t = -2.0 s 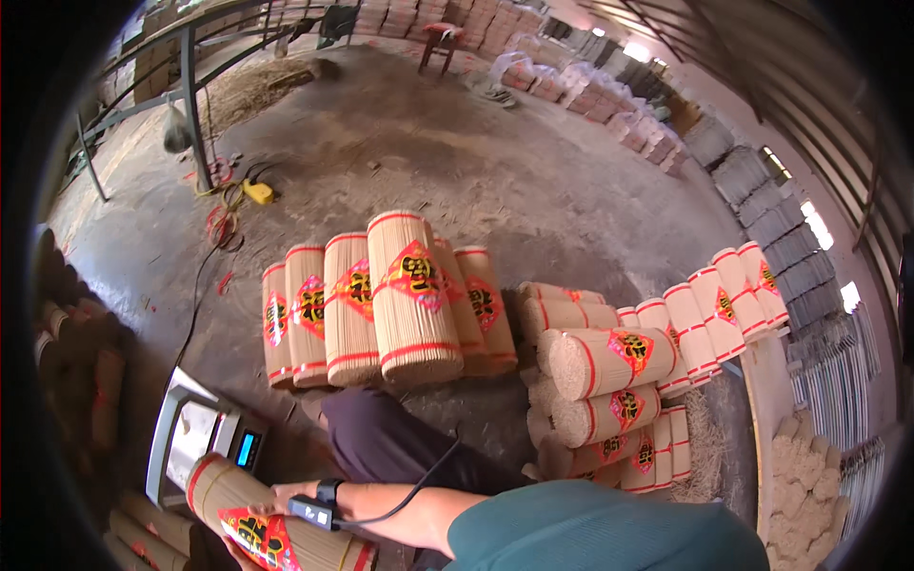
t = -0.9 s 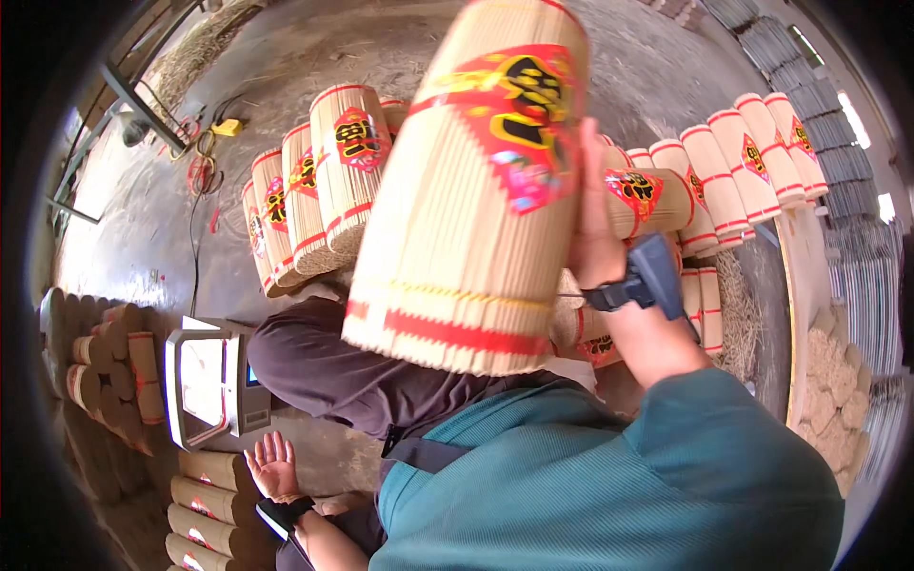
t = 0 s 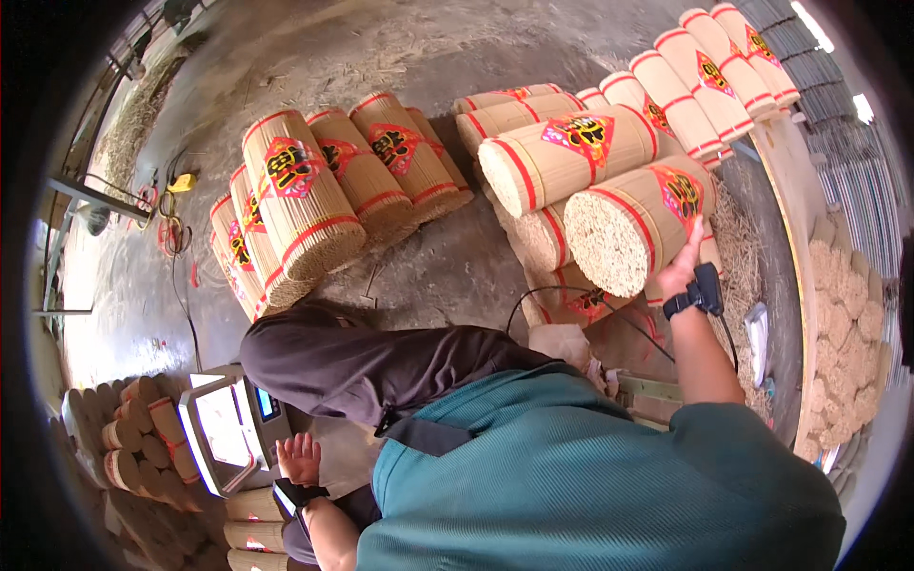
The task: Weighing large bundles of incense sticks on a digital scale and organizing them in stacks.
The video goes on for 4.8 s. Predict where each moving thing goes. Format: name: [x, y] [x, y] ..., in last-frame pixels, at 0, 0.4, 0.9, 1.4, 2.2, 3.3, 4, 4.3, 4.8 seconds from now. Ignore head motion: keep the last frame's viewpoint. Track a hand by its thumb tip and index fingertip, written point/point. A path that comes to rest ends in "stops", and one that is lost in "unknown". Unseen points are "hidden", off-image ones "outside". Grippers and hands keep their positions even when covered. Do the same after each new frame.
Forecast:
incense bundle with red bands: [640, 224] [616, 145] [424, 126] [374, 122] [277, 203] [202, 290] [236, 293] [216, 293] [216, 292]
left hand: [272, 441]/[287, 436] [282, 441]/[296, 436] [293, 461]/[305, 454] [309, 472]/[319, 469] [264, 492]/[265, 477] [253, 535]/[266, 517] [243, 517]/[259, 503] [256, 520]/[259, 504] [212, 505]/[215, 484]
right hand: [707, 214]/[671, 202] [700, 129]/[654, 111] [463, 52]/[427, 82] [377, 67]/[370, 104] [268, 119]/[267, 159] [180, 265]/[196, 270] [217, 275]/[235, 273] [198, 288]/[204, 262] [173, 375]/[191, 374]

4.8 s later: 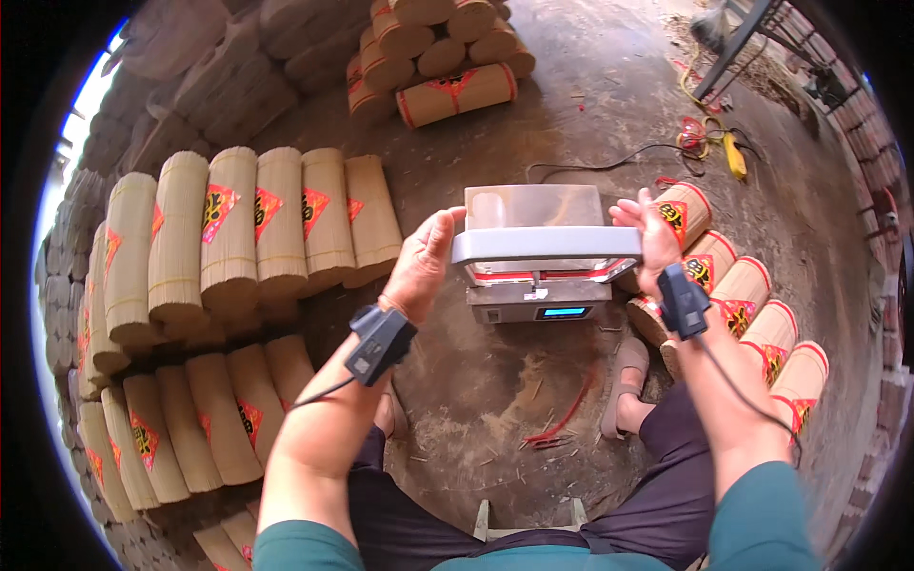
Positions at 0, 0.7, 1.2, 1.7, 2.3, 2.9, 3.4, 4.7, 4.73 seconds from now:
gray digital scale with arched frame: [540, 257] [535, 236] [522, 216] [493, 182] [499, 165] stops
left hand: [438, 216]/[460, 212] [440, 171]/[472, 189] [429, 141]/[460, 159] [407, 141]/[406, 115] [422, 96]/[437, 102] [399, 123]/[401, 127] [381, 502]/[382, 500] [408, 519]/[409, 512] [408, 519]/[409, 513]
right hand: [643, 192]/[618, 205] [649, 192]/[632, 193] [606, 215]/[611, 199] [583, 134]/[576, 129] [602, 98]/[586, 108] [590, 103]/[578, 114] [628, 278]/[626, 254] [558, 391]/[555, 361] [564, 398]/[560, 366]

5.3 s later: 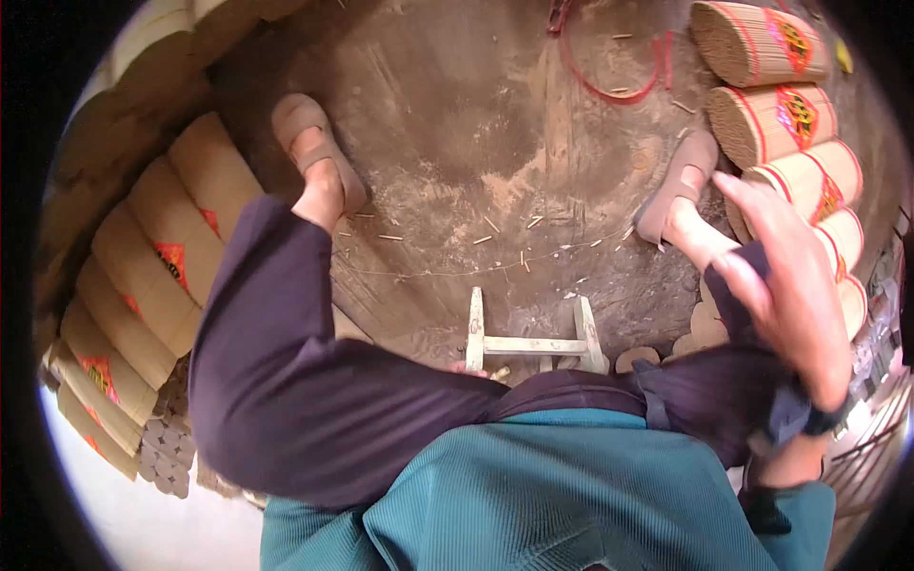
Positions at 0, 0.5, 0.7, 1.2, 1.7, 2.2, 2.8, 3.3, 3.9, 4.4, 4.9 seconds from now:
pale green wooden stool: [533, 347] [492, 315] [490, 319] [440, 288] [458, 277] stops
left hand: [445, 365]/[451, 356] [416, 341]/[432, 339] [415, 343]/[429, 343] [350, 306]/[356, 304] [283, 228]/[295, 216] [100, 313]/[103, 282] unknown
right hand: [726, 260]/[730, 184] [720, 164]/[706, 76] [692, 206]/[686, 122] [720, 208]/[709, 100] [657, 124]/[662, 82] [660, 359]/[705, 304] [605, 252]/[605, 139] [653, 180]/[654, 80] unknown

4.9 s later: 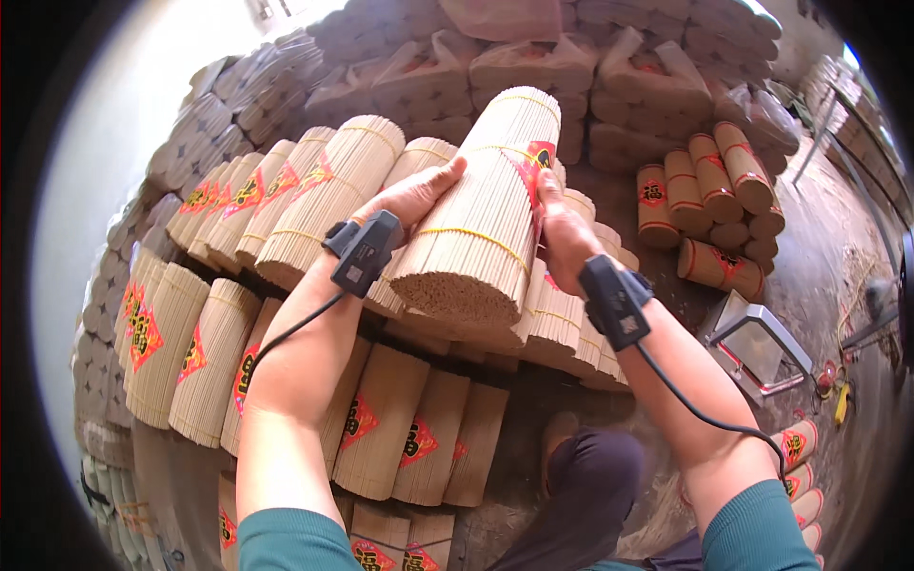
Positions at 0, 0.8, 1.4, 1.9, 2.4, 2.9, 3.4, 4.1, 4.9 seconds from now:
incense bundle with yellow bands: [486, 207] [751, 427] [750, 503] [732, 497] [724, 485] [726, 467] [686, 483] [691, 490] [691, 490]
left hand: [467, 160]/[481, 190] [697, 374]/[751, 371] [705, 435]/[749, 449] [704, 445]/[736, 451] [706, 439]/[707, 453] [690, 502]/[701, 434] [663, 497]/[674, 462] [710, 478]/[721, 438] [685, 413]/[668, 405]
right hand: [543, 174]/[512, 194] [804, 450]/[801, 367] [718, 511]/[759, 424] [716, 530]/[765, 452] [769, 445]/[735, 439] [764, 441]/[736, 426] [725, 452]/[695, 448] [742, 466]/[712, 464] [704, 476]/[674, 484]

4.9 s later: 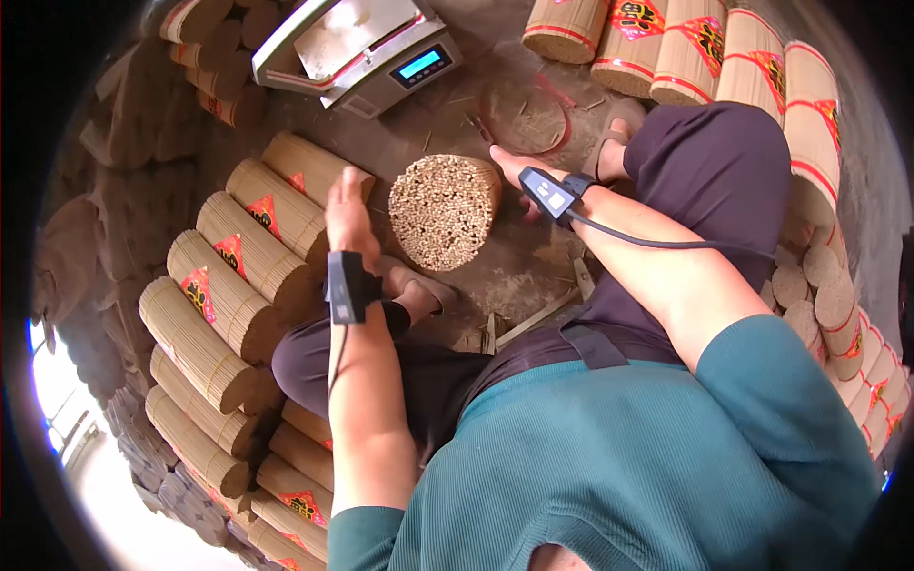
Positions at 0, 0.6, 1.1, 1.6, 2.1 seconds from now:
incense bundle with yellow bands: [444, 210] [456, 216] [305, 291] [327, 285] [327, 285]
left hand: [366, 173]/[367, 178] [398, 207]/[431, 189] [268, 290]/[324, 184] [264, 306]/[304, 173] [267, 290]/[324, 162]
right hand: [493, 144]/[500, 175] [461, 147]/[432, 177] [379, 338]/[298, 209] [341, 391]/[201, 257] [80, 197]/[94, 151]

